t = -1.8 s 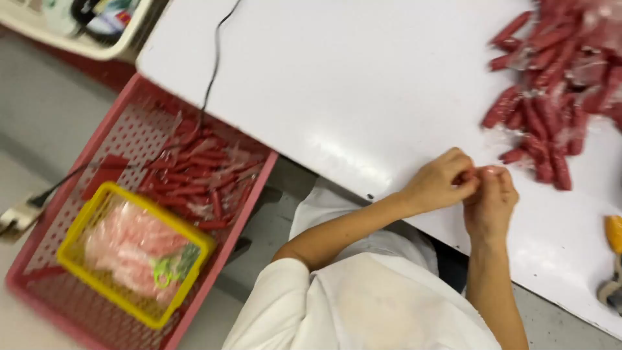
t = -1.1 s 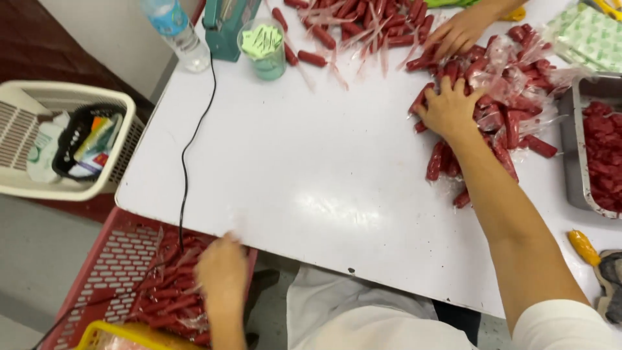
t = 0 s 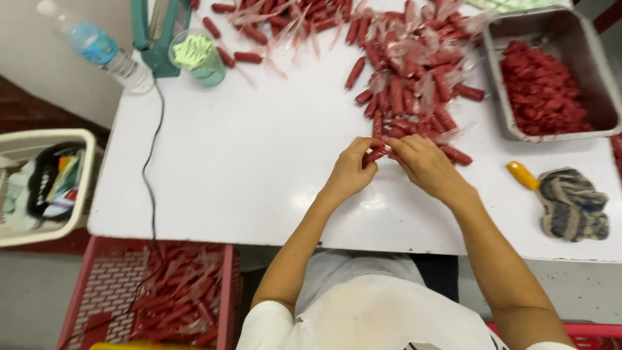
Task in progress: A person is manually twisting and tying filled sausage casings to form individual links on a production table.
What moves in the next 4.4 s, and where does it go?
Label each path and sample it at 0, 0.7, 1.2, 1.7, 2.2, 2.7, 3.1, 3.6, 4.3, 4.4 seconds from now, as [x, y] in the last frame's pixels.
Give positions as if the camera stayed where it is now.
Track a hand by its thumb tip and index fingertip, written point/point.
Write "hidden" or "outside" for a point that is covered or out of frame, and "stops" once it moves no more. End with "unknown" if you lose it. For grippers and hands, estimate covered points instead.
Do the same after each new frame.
red sausage in clear casing: [377, 154] [413, 194] [474, 175] [474, 190] [395, 180] [367, 217] [379, 175] [370, 208] [375, 209] [376, 207]
left hand: [374, 165]/[382, 145] [423, 180]/[432, 186] [473, 169]/[470, 178] [500, 162]/[485, 168] [404, 157]/[413, 164] [348, 211]/[350, 202] [373, 197]/[374, 192] [370, 195]/[369, 191] [370, 191]/[374, 194] [375, 190]/[380, 192]
right hand: [396, 155]/[388, 141] [465, 177]/[453, 157] [478, 177]/[487, 176] [521, 149]/[521, 147] [523, 107]/[518, 75] [354, 210]/[346, 209] [384, 199]/[385, 201] [377, 196]/[370, 187] [384, 193]/[377, 186] [384, 193]/[379, 186]

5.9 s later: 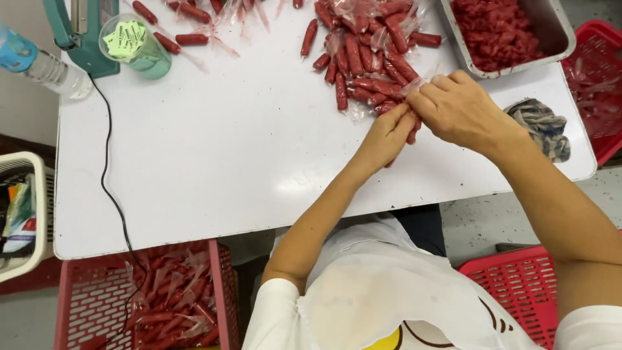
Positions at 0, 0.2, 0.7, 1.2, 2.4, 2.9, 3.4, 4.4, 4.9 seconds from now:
red sausage in clear casing: [399, 144] [389, 157] [286, 143] [342, 138] [363, 151] [391, 141] hidden hidden hidden
red sausage in clear casing: hidden hidden hidden hidden hidden hidden hidden [386, 161] [332, 140]
left hand: [413, 110]/[415, 129] [396, 119]/[403, 133] [305, 164]/[313, 165] [341, 164]/[343, 156] [356, 144]/[360, 151] [393, 137]/[394, 137] [225, 215]/[230, 222] [386, 124]/[394, 136] [319, 162]/[316, 157]
right hand: [424, 97]/[420, 101] [384, 101]/[385, 100] [331, 151]/[332, 151] [355, 158]/[358, 159] [365, 149]/[360, 144] [398, 126]/[395, 131] [421, 90]/[412, 84] [363, 90]/[372, 100] [332, 164]/[340, 167]

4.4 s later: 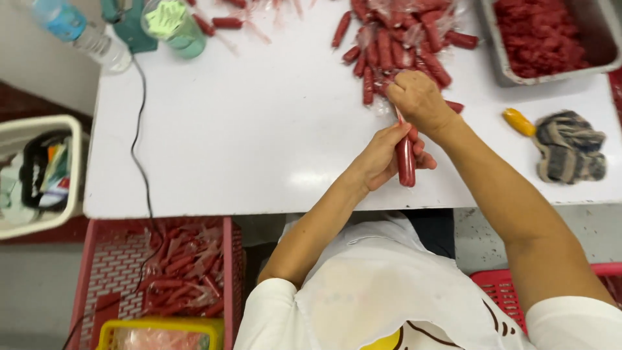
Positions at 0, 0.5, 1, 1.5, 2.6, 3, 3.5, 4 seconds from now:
red sausage in clear casing: [405, 160] [353, 134] [359, 172] [346, 177] [358, 164] [385, 170] hidden hidden
red sausage in clear casing: [449, 106] [449, 106] [449, 106] [449, 106] [449, 106] [449, 106] [414, 104] [380, 168]
left hand: [410, 122]/[416, 136] [338, 155]/[335, 149] [365, 159]/[363, 154] [348, 163]/[346, 163] [367, 160]/[362, 160] [395, 165]/[393, 166] [251, 186]/[245, 180] [386, 142]/[398, 151]
right hand: [391, 88]/[398, 99] [350, 158]/[358, 162] [379, 159]/[372, 166] [358, 173]/[349, 168] [368, 145]/[363, 153] [407, 128]/[407, 131] [399, 99]/[399, 96] [447, 121]/[460, 104]

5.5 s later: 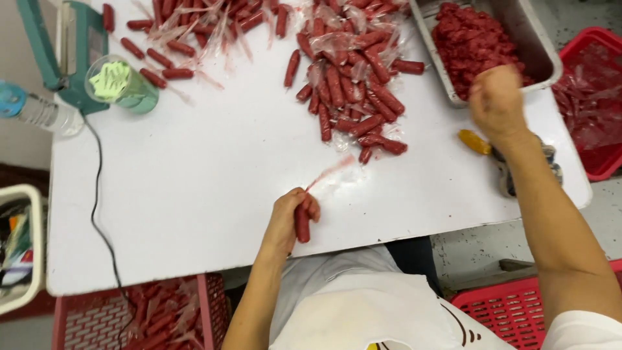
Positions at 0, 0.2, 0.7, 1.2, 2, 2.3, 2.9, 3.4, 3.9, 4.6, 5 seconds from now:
red sausage in clear casing: [302, 221] [323, 196] [324, 203] [337, 205] [319, 215] [336, 205] [302, 235] hidden hidden hidden hidden
red sausage in clear casing: [325, 122] [325, 122] [325, 122] [325, 122] [325, 122] [325, 122] [325, 122] [329, 115] [341, 196] [345, 224] [349, 219]
left hand: [305, 197]/[302, 207] [323, 176]/[330, 181] [325, 206]/[327, 205] [336, 197]/[334, 192] [315, 197]/[317, 203] [331, 200]/[334, 204] [302, 218]/[311, 217] [280, 231]/[284, 214] [351, 168]/[355, 161] [338, 191]/[351, 198] [334, 208]/[333, 200]
right hand: [481, 85]/[477, 90] [461, 94]/[480, 87] [346, 186]/[339, 184] [345, 199]/[347, 204] [328, 196]/[319, 190] [340, 191]/[338, 190] [306, 166]/[307, 165] [341, 136]/[340, 123] [364, 178]/[344, 169] [315, 156]/[315, 162] [345, 193]/[335, 186]

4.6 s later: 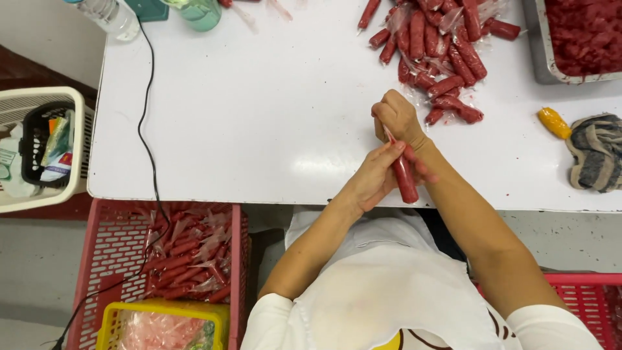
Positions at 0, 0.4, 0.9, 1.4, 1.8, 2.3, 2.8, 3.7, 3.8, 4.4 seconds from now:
red sausage in clear casing: [404, 178] [411, 173] [388, 165] [401, 156] [370, 159] [404, 134] hidden hidden hidden hidden
left hand: [409, 141]/[420, 151] [392, 162]/[392, 154] [394, 149]/[391, 145] [402, 148]/[399, 146] [369, 144]/[374, 145] [406, 133]/[406, 138] [228, 187]/[233, 194] [405, 74]/[412, 72] [397, 87]/[397, 82] [390, 146]/[393, 166]
right hand: [378, 108]/[376, 115] [405, 149]/[397, 140] [404, 151]/[398, 157] [405, 155]/[403, 147] [378, 146]/[377, 142] [417, 107]/[413, 112] [361, 56]/[377, 35] [426, 117]/[423, 109] [430, 101]/[431, 94] [389, 125]/[382, 119]

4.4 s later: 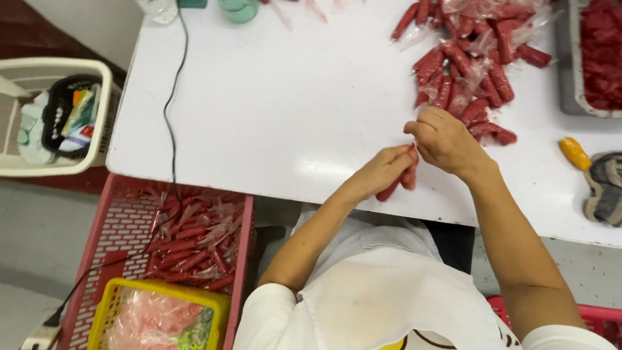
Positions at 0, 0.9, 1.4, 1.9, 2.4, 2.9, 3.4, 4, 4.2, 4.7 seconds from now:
red sausage in clear casing: [394, 182] [415, 181] [394, 133] [412, 172] [394, 172] [395, 178] [433, 171] [370, 167] [264, 178] hidden
red sausage in clear casing: hidden hidden [458, 119] [458, 119] [458, 119] [458, 119] [458, 119] [458, 119] [448, 125] [509, 120]
left hand: [415, 152]/[415, 172] [432, 151]/[441, 166] [388, 144]/[384, 139] [421, 159]/[418, 153] [396, 152]/[392, 152] [399, 156]/[397, 159] [435, 160]/[438, 157] [374, 163]/[377, 162] [263, 182]/[266, 188] [491, 125]/[494, 127]
right hand: [415, 132]/[408, 126] [405, 123]/[406, 127] [392, 160]/[394, 156] [439, 158]/[425, 158] [401, 153]/[398, 146] [411, 158]/[400, 151] [431, 156]/[428, 154] [430, 123]/[433, 128] [473, 103]/[459, 93] [504, 116]/[500, 108]

